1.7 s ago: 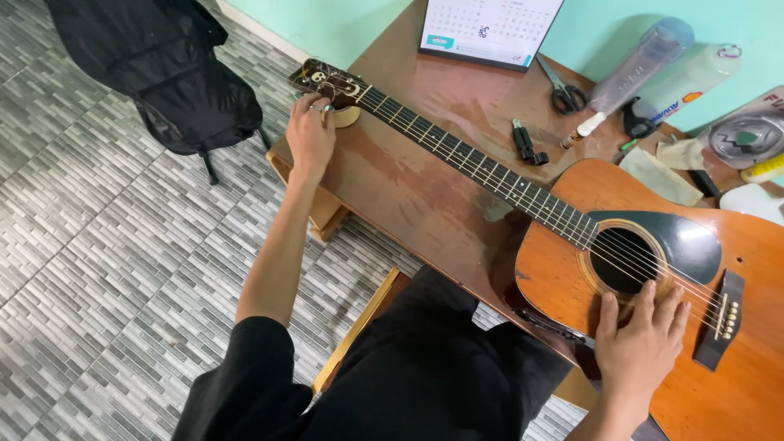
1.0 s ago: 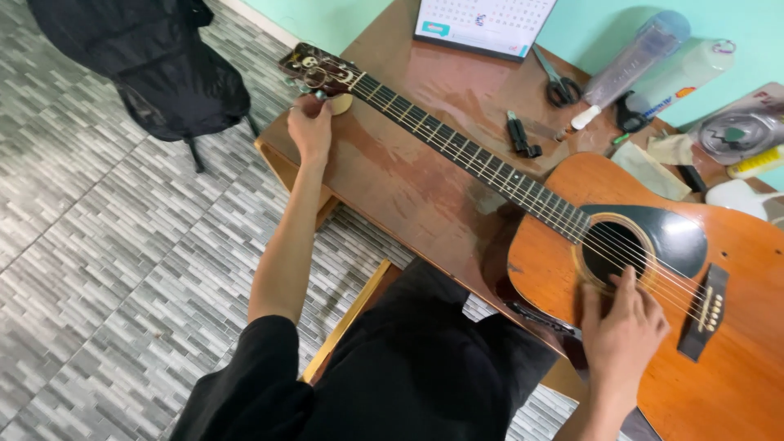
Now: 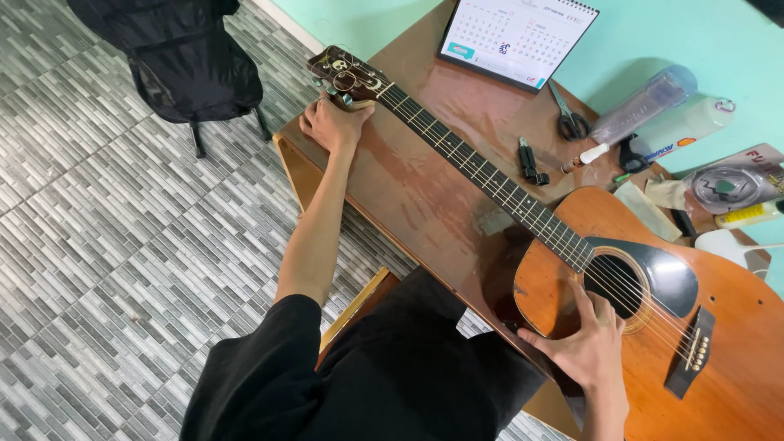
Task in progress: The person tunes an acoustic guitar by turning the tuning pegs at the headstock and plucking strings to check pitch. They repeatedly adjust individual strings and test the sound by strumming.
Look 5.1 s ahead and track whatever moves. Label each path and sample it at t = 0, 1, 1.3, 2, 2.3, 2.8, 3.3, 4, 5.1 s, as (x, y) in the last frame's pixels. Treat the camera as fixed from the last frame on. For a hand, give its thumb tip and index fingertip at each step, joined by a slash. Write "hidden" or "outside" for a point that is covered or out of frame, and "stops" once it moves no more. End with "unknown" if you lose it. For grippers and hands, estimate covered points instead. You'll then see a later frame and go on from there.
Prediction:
orange acoustic guitar: (581, 255) (585, 260) (583, 259) (592, 258) (589, 260) (588, 262) (590, 264) stops
left hand: (375, 105)/(332, 104) (374, 104)/(341, 93) (381, 102)/(344, 105) (380, 98)/(333, 77) (378, 101)/(339, 85) (400, 113)/(354, 100) (398, 113)/(345, 95) stops
right hand: (522, 336)/(568, 279) (525, 344)/(581, 284) (525, 340)/(577, 283) (530, 341)/(584, 287) (528, 343)/(582, 288) (527, 344)/(582, 288) (527, 344)/(582, 291) (533, 349)/(588, 296) (531, 351)/(587, 299)

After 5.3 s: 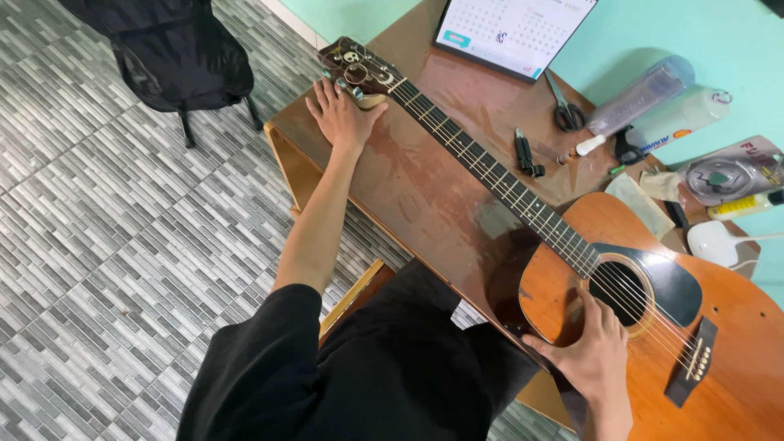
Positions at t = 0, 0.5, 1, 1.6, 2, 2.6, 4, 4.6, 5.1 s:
left hand: (388, 103)/(334, 83) (349, 83)/(355, 97) (359, 93)/(362, 96) (355, 83)/(358, 92) (356, 87)/(355, 92) (360, 86)/(367, 109) (351, 69)/(342, 77) (349, 63)/(355, 51) (353, 58)/(360, 52)
right hand: (525, 341)/(582, 289) (520, 337)/(579, 289) (552, 308)/(604, 286) (553, 304)/(604, 285) (553, 304)/(603, 285) (553, 303)/(604, 286) (554, 301)/(602, 284) (569, 246)/(586, 235) (372, 65)/(369, 58)

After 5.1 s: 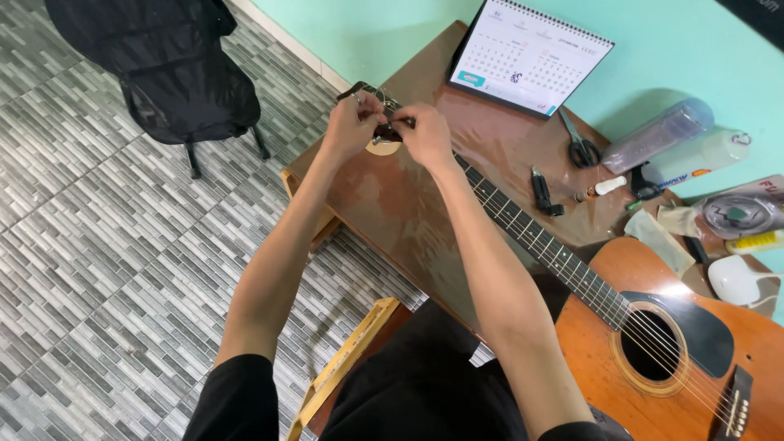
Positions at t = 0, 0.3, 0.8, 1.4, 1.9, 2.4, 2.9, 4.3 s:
left hand: (376, 116)/(382, 110) (373, 115)/(377, 110) (382, 112)/(385, 114) (382, 99)/(384, 110) (372, 103)/(375, 106) (371, 105)/(376, 108) (373, 121)/(373, 122) (371, 115)/(373, 116)
right hand: (394, 121)/(391, 115) (393, 116)/(390, 109) (388, 120)/(384, 112) (392, 116)/(385, 116) (393, 117)/(385, 114) (396, 123)/(391, 107) (399, 116)/(401, 98) (399, 118)/(397, 103)

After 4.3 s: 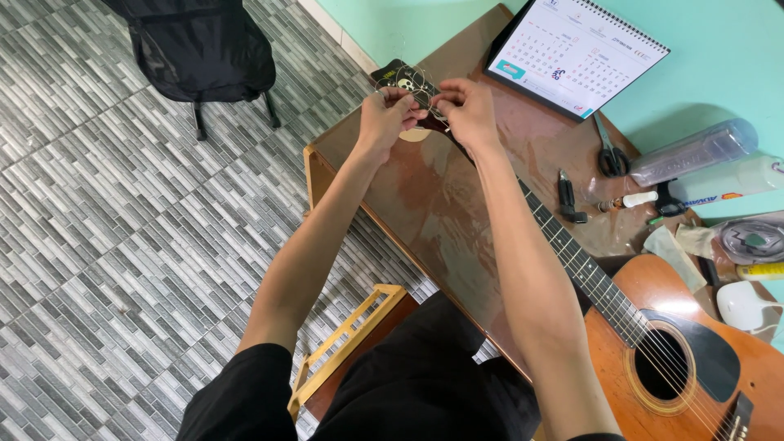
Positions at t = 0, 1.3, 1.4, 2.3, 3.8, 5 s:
right hand: (438, 102)/(438, 86) (434, 107)/(434, 93) (439, 107)/(437, 94) (431, 97)/(430, 86) (444, 109)/(431, 104) (433, 89)/(418, 73)

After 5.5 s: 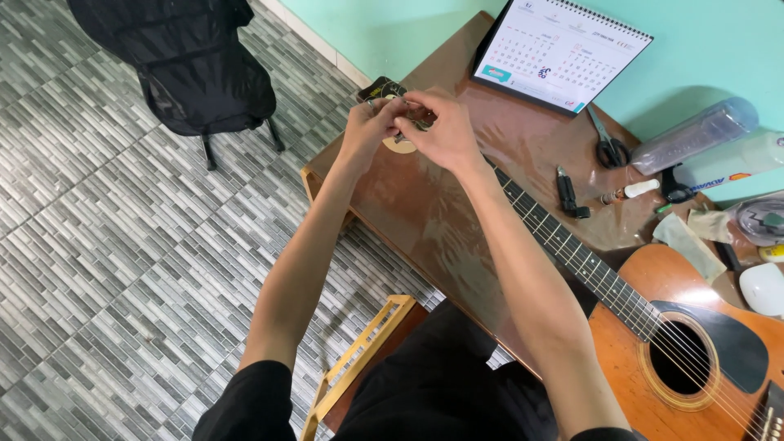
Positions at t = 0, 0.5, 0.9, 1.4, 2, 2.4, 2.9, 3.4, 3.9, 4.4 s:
left hand: (402, 99)/(410, 106) (401, 110)/(403, 112) (394, 123)/(397, 99) (389, 122)/(392, 105) (400, 115)/(411, 106) (392, 113)/(395, 114) (397, 123)/(400, 116) (406, 77)/(411, 90) (395, 133)/(396, 146) (406, 143)/(408, 144)
right hand: (398, 121)/(402, 99) (421, 118)/(415, 118) (401, 124)/(394, 119) (410, 136)/(406, 130) (408, 116)/(399, 111) (412, 116)/(405, 115) (412, 117)/(413, 111) (416, 105)/(416, 105) (457, 126)/(456, 128) (696, 364)/(708, 361)

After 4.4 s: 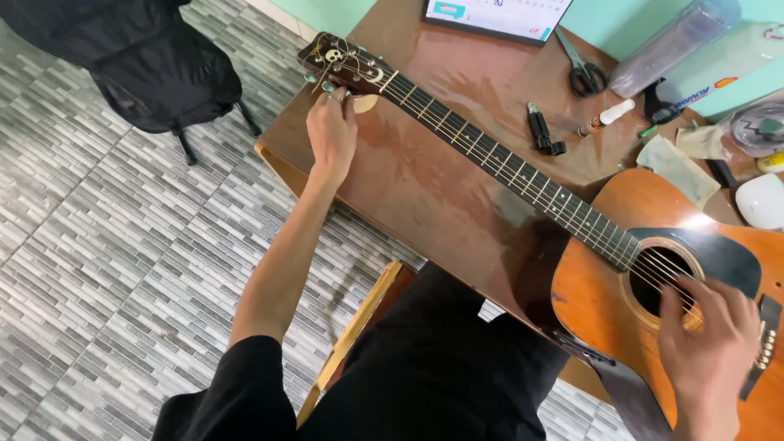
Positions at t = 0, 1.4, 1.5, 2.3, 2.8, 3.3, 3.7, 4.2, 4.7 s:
right hand: (670, 285)/(682, 280) (645, 311)/(678, 295) (647, 309)/(678, 294) (642, 313)/(667, 298) stops

